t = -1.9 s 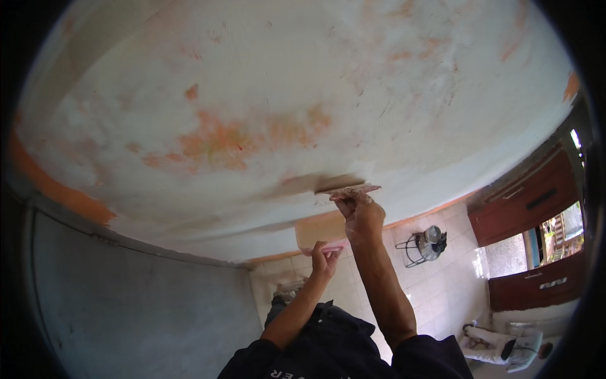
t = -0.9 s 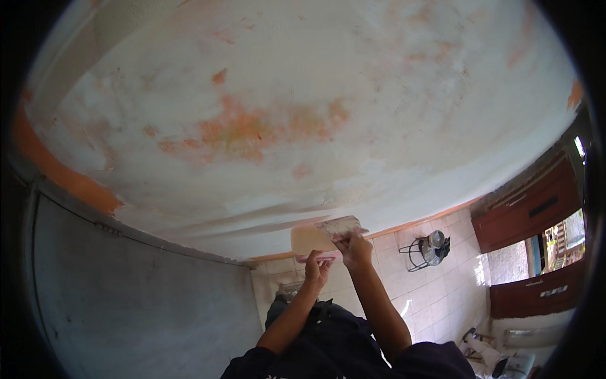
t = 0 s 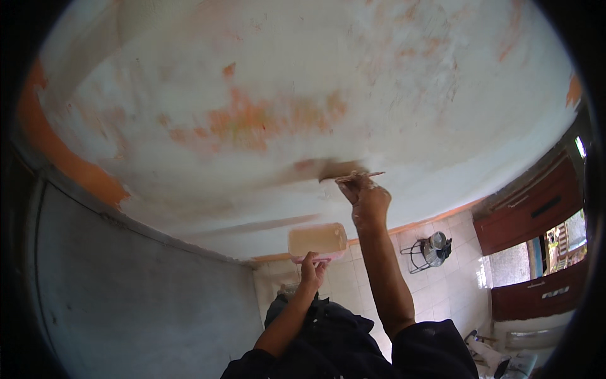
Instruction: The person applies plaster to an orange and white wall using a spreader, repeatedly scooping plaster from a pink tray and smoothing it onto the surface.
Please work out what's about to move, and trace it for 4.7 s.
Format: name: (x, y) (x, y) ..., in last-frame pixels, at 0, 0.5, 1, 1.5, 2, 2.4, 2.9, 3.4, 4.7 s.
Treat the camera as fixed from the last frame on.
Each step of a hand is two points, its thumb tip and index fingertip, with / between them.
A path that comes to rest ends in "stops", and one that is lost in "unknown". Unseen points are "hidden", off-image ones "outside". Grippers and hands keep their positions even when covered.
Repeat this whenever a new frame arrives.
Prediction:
red plaster spreader: (352, 176) (364, 189) (365, 211) (384, 165) (372, 210) (376, 215) (365, 162) (366, 215) (388, 224)
pink plastic plaster tray: (317, 242) (323, 238) (318, 239) (318, 237) (319, 236) (324, 239) (323, 239) (321, 239) (330, 246)
right hand: (359, 173)/(351, 178) (365, 193)/(365, 197) (371, 216)/(365, 218) (394, 168)/(385, 172) (382, 224)/(377, 224) (371, 227)/(373, 227) (369, 153)/(361, 160) (371, 219)/(365, 222) (404, 234)/(398, 235)

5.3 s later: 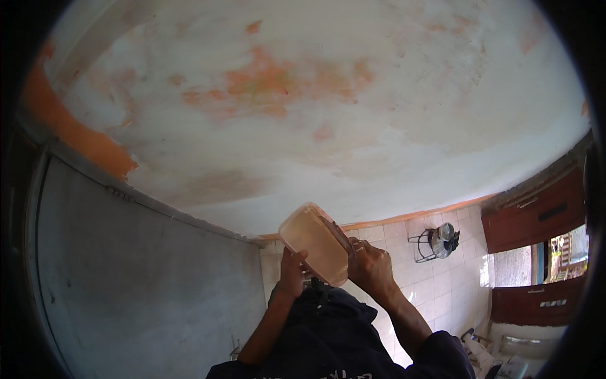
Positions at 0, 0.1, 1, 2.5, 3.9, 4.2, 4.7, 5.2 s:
red plaster spreader: (341, 237) (340, 235) (325, 252) (351, 224) (320, 196) (325, 198) (326, 188) (325, 210)
pink plastic plaster tray: (316, 244) (316, 245) (323, 253) (316, 232) (304, 221) (307, 220) (308, 224) (301, 235)
left hand: (304, 253)/(301, 239) (306, 254)/(302, 239) (308, 256)/(305, 239) (306, 239)/(313, 240) (312, 227)/(311, 224) (310, 228)/(309, 225) (306, 231)/(306, 229) (299, 243)/(299, 241)
right hand: (353, 250)/(354, 243) (351, 249)/(352, 242) (342, 258)/(341, 251) (361, 240)/(357, 234) (327, 199)/(324, 199) (328, 211)/(327, 208) (329, 187)/(324, 188) (328, 214)/(327, 213)

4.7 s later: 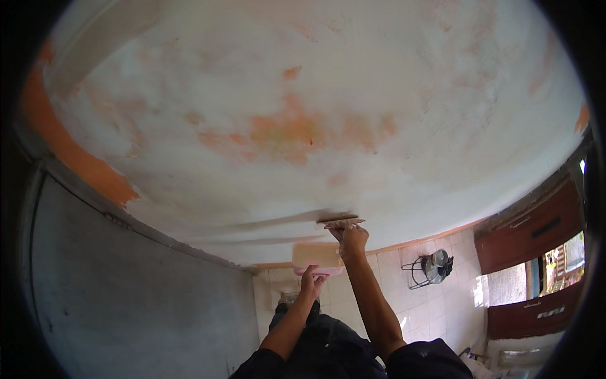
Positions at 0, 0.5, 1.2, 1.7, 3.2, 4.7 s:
red plaster spreader: (342, 223) (336, 243) (334, 242) (344, 242) stops
pink plastic plaster tray: (317, 258) (310, 268) (284, 278) (269, 284) (260, 294) (251, 297)
left hand: (316, 265)/(315, 262) (308, 277)/(308, 274) (279, 288)/(279, 282) (263, 300)/(266, 290) (258, 313)/(255, 298) (248, 315)/(248, 300)
right hand: (345, 221)/(340, 222) (339, 247)/(337, 246) (341, 246)/(339, 245) (353, 247)/(349, 247) (351, 249)/(350, 247) (352, 253)/(347, 255)

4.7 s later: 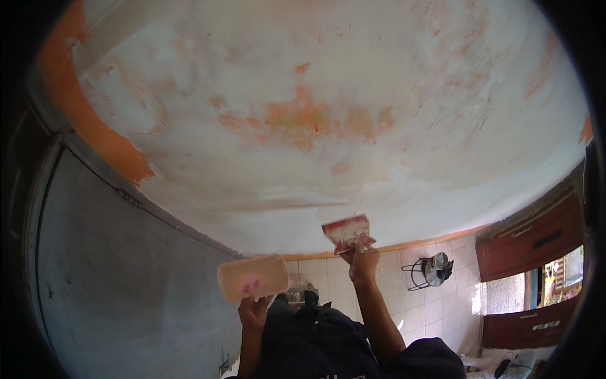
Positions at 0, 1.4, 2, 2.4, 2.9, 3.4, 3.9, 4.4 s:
red plaster spreader: (348, 232) (355, 225) (382, 190) (358, 239) (386, 199) (342, 222) (369, 214) (369, 203)
pink plastic plaster tray: (254, 278) (246, 287) (249, 283) (250, 281) (245, 286) stops
left hand: (250, 295)/(250, 281) (241, 303)/(243, 290) (244, 301)/(244, 286) (246, 301)/(245, 286) (242, 304)/(240, 290) stops
right hand: (354, 239)/(349, 241) (360, 235)/(356, 233) (394, 191)/(383, 196) (366, 236)/(360, 240) (394, 211)/(386, 212) (348, 219)/(343, 222) (378, 225)/(370, 225) (373, 202)/(369, 206)

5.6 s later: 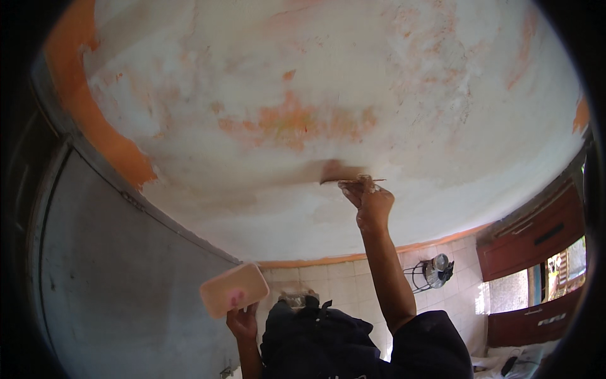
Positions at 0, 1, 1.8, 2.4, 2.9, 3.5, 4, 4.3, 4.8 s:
red plaster spreader: (353, 180) (386, 184) (359, 180) (340, 238) (329, 182) (349, 219) (371, 191) (359, 255) (373, 246)
pink plastic plaster tray: (234, 289) (236, 288) (235, 290) (231, 293) (231, 296) (231, 292) (236, 295) (246, 294) (293, 276)
left hand: (232, 306)/(231, 294) (234, 306)/(232, 292) (233, 309)/(231, 295) (229, 312)/(229, 298) (232, 315)/(228, 299) (231, 312)/(226, 297) (235, 314)/(231, 298) (237, 310)/(241, 294) (265, 284)/(282, 269)
right hand: (364, 177)/(355, 182) (404, 186)/(393, 190) (371, 175)/(361, 181) (344, 239)/(341, 242) (333, 176)/(327, 180) (351, 220)/(346, 227) (384, 208)/(371, 208) (379, 271)/(370, 267) (400, 252)/(388, 251)

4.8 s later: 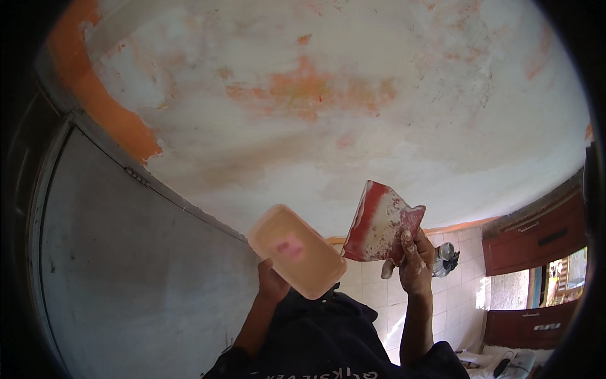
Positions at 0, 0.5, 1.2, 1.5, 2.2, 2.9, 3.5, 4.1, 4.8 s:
red plaster spreader: (381, 225) (390, 222) (363, 237) (360, 233) (346, 235) (329, 242) (326, 242) (321, 249) (324, 255)
pink plastic plaster tray: (296, 251) (325, 250) (316, 246) (315, 243) (322, 250) (323, 255) (325, 257) stops
left hand: (268, 258)/(286, 244) (301, 248)/(309, 239) (305, 252)/(294, 236) (304, 250)/(293, 235) (315, 259)/(301, 240) (315, 268)/(305, 242) (315, 270)/(305, 242) (308, 270)/(302, 239) (304, 270)/(301, 244)
right hand: (407, 233)/(395, 231) (413, 230)/(415, 221) (375, 257)/(386, 250) (372, 253)/(384, 249) (359, 248)/(368, 243) (345, 258)/(342, 252) (337, 255)/(334, 248) (336, 264)/(331, 255) (343, 267)/(345, 256)

